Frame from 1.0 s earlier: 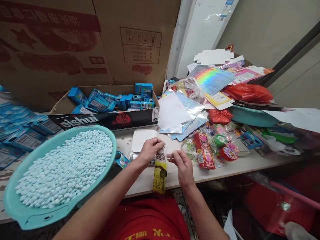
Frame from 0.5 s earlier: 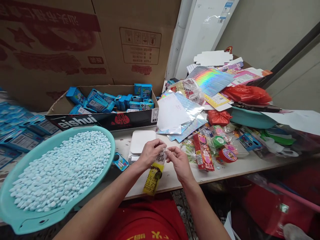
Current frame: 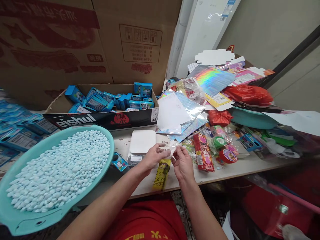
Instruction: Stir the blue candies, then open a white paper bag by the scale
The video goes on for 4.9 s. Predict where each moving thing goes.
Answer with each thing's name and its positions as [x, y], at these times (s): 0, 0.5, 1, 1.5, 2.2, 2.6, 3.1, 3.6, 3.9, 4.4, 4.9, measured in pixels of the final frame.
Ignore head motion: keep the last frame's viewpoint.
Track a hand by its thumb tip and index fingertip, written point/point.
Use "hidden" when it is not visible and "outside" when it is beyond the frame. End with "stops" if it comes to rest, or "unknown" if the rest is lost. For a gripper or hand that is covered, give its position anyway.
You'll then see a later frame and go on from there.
yellow and clear plastic packet: [162, 171] [156, 163] [158, 162] [158, 169] [159, 165] [165, 163] [164, 164] [164, 162] [160, 159] [153, 159] [155, 159]
thin white folded paper: [170, 148] [191, 151] [192, 160] [177, 158] [206, 158] [201, 161] [200, 162] [198, 163] [203, 162] [180, 153] [184, 161]
left hand: [171, 149]/[167, 147] [165, 147]/[162, 149] [165, 147]/[163, 149] [168, 156]/[164, 159] [167, 159]/[164, 162] [167, 161]/[166, 166] [166, 160]/[164, 164] [165, 159]/[164, 163] [162, 154]/[162, 158] [158, 149]/[157, 154] [162, 146]/[160, 152]
right hand: [177, 145]/[178, 148] [198, 144]/[197, 146] [187, 148]/[190, 153] [187, 147]/[192, 146] [205, 143]/[209, 142] [198, 147]/[202, 145] [197, 148]/[200, 145] [195, 149]/[199, 147] [201, 150]/[203, 149] [181, 145]/[180, 145] [179, 153]/[178, 143]

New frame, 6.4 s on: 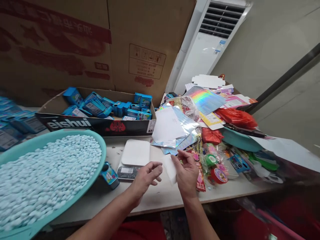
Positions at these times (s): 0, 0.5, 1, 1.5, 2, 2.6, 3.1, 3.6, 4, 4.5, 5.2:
thin white folded paper: [170, 168] [153, 178] [145, 177] [143, 172] [145, 176] [148, 176] [153, 177] [156, 178] [156, 177] [152, 178] [153, 183]
left hand: [163, 166]/[163, 167] [153, 173]/[150, 180] [142, 171]/[142, 169] [145, 176]/[142, 182] [147, 181]/[147, 187] [139, 176]/[138, 179] [134, 180]/[137, 171] [145, 178]/[147, 168] [155, 182]/[154, 182] [145, 169]/[144, 175] [147, 164]/[147, 165]
right hand: [174, 155]/[179, 151] [163, 165]/[165, 159] [147, 180]/[149, 182] [146, 182]/[147, 181] [147, 180]/[148, 179] [162, 175]/[164, 174] [170, 172]/[171, 171] [164, 174]/[164, 176] [161, 176]/[161, 178] [164, 175]/[165, 179] [155, 177]/[155, 170]

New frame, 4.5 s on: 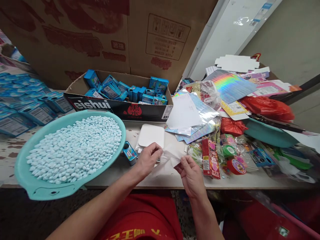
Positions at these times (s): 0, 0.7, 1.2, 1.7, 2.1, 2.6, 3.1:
left hand: [163, 150]/[161, 155] [166, 146]/[164, 147] [165, 155]/[160, 156] [160, 155]/[157, 154] [159, 152]/[156, 153] [159, 155]/[160, 145] [156, 152]/[157, 152]
right hand: [182, 157]/[182, 161] [173, 158]/[172, 152] [177, 159]/[176, 154] [175, 153]/[174, 150] [177, 157]/[177, 151] [177, 157]/[181, 149] [171, 162]/[173, 158]

